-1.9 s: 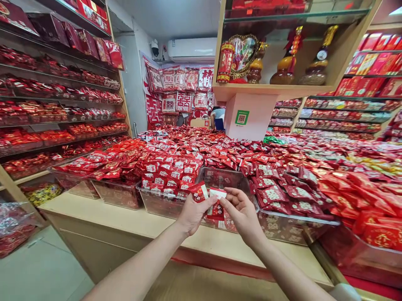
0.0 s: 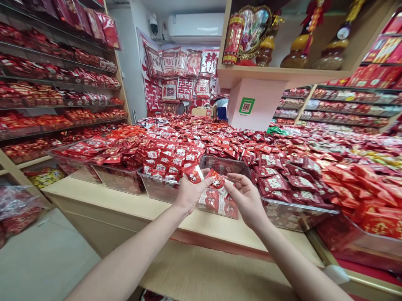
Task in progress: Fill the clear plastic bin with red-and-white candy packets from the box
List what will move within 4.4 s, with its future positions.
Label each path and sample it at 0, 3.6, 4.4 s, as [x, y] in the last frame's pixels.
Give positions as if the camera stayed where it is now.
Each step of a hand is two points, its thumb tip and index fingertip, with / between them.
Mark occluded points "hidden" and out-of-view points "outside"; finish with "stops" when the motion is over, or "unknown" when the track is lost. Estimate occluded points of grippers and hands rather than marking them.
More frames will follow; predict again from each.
red-and-white candy packet: [194, 174] [195, 175] [209, 188]
left hand: [214, 179]/[209, 172] [201, 176]/[204, 171] [215, 198]/[215, 173]
right hand: [228, 184]/[228, 177] [222, 196]/[224, 191] [213, 190]/[215, 187]

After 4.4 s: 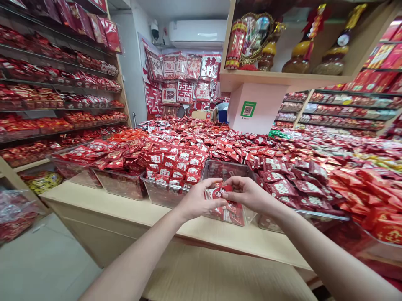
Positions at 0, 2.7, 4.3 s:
red-and-white candy packet: [217, 193] [227, 188] [224, 188]
left hand: [224, 203]/[222, 177] [217, 188]/[218, 185] [217, 188]/[218, 185]
right hand: [222, 195]/[223, 192] [233, 194]/[233, 198] [236, 197]/[232, 200]

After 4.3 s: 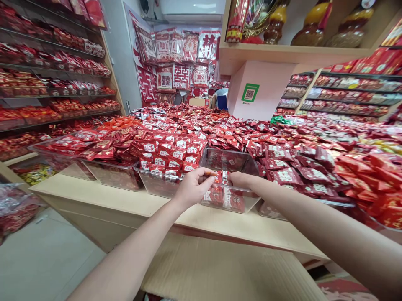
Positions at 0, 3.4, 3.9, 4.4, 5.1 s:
red-and-white candy packet: hidden hidden hidden [257, 282] [227, 171]
left hand: [215, 179]/[216, 176] outside unknown

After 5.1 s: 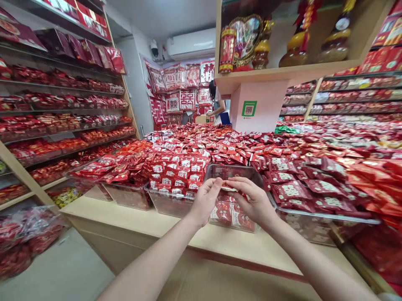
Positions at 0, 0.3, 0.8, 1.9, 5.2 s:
left hand: [220, 179]/[226, 184] [231, 194]/[222, 180] [225, 189]/[217, 177] [227, 215]/[233, 214] [206, 188]/[221, 194]
right hand: [235, 194]/[227, 185] [236, 188]/[235, 179] [236, 186]/[237, 185] [222, 176]/[221, 180] [223, 289]/[204, 281]

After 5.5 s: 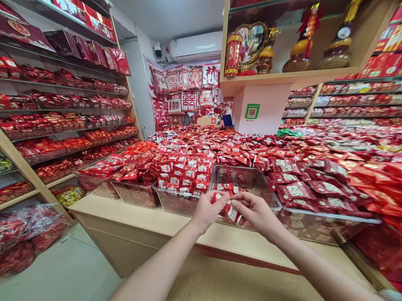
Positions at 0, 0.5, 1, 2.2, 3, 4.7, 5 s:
red-and-white candy packet: [227, 207] [231, 204] [237, 208] [261, 174] [224, 190] stops
left hand: [228, 195]/[228, 196] [238, 205]/[228, 194] [245, 220]/[236, 196] [233, 205]/[233, 200] [243, 236]/[247, 233] [240, 242]/[242, 237] [243, 245]/[245, 241]
right hand: [232, 200]/[229, 200] [240, 205]/[241, 209] [242, 203]/[242, 211] [262, 177]/[269, 166] [227, 187]/[225, 186] unknown

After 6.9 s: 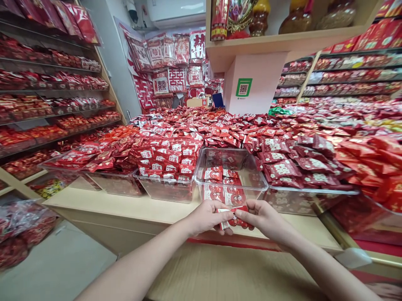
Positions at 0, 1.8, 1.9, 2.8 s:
red-and-white candy packet: [234, 219] hidden [229, 177] [230, 177]
left hand: [234, 212]/[236, 217] [229, 227]/[231, 225] stops

